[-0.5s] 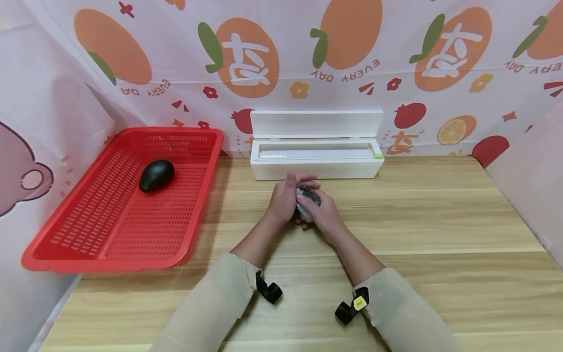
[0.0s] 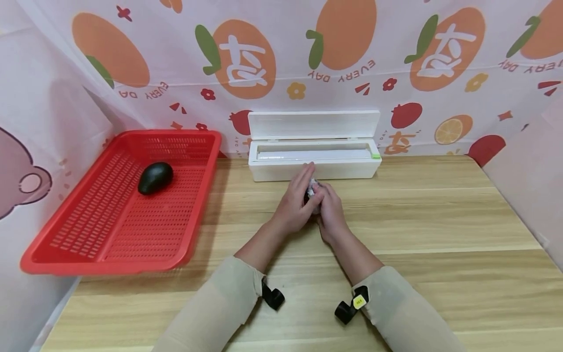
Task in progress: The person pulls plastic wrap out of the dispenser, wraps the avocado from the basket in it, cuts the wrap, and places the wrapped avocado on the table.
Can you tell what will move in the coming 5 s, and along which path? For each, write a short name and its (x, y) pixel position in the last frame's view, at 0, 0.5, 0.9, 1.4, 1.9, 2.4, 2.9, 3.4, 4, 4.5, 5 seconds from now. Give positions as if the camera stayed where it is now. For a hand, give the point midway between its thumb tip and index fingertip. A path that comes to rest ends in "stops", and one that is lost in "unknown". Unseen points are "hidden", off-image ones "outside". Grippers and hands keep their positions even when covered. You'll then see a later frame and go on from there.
left hand: (303, 178) (295, 176) (290, 177) (284, 171) (291, 173) (303, 182) (298, 181) (293, 181) (291, 179) (305, 193) (307, 192)
right hand: (296, 185) (296, 181) (292, 181) (295, 179) (295, 180) (304, 178) (304, 177) (295, 187) (299, 186) (309, 181) (313, 185)

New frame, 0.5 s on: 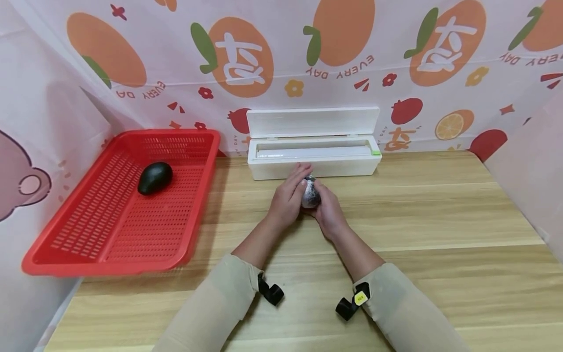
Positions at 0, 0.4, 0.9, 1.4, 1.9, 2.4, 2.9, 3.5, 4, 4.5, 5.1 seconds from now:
plastic-wrapped avocado: (310, 195) (304, 195) (304, 193) (306, 191) (313, 187) (312, 190) (309, 193) (310, 198) (315, 195) (317, 196) (321, 186)
left hand: (294, 175) (289, 175) (283, 169) (290, 171) (302, 180) (297, 179) (292, 179) (291, 177) (304, 191) (307, 190) (308, 182)
right hand: (295, 180) (291, 180) (295, 177) (295, 178) (303, 176) (304, 175) (295, 185) (299, 184) (309, 180) (313, 183) (309, 184)

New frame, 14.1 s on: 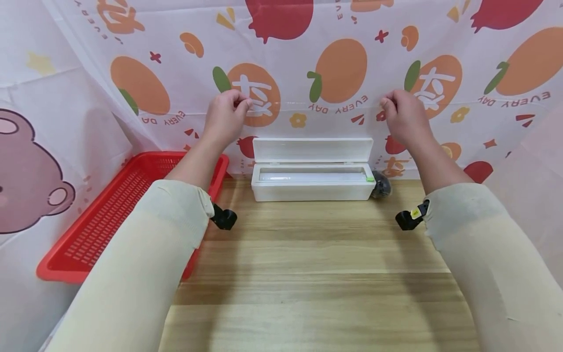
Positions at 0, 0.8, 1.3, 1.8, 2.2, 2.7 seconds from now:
clear plastic wrap sheet: (314, 138) (315, 128) (315, 122) (317, 115) (317, 109) (316, 103)
left hand: (236, 102) (232, 77) (229, 61) (226, 45) (224, 30) (219, 19)
right hand: (367, 101) (375, 77) (380, 61) (387, 46) (392, 31) (394, 18)

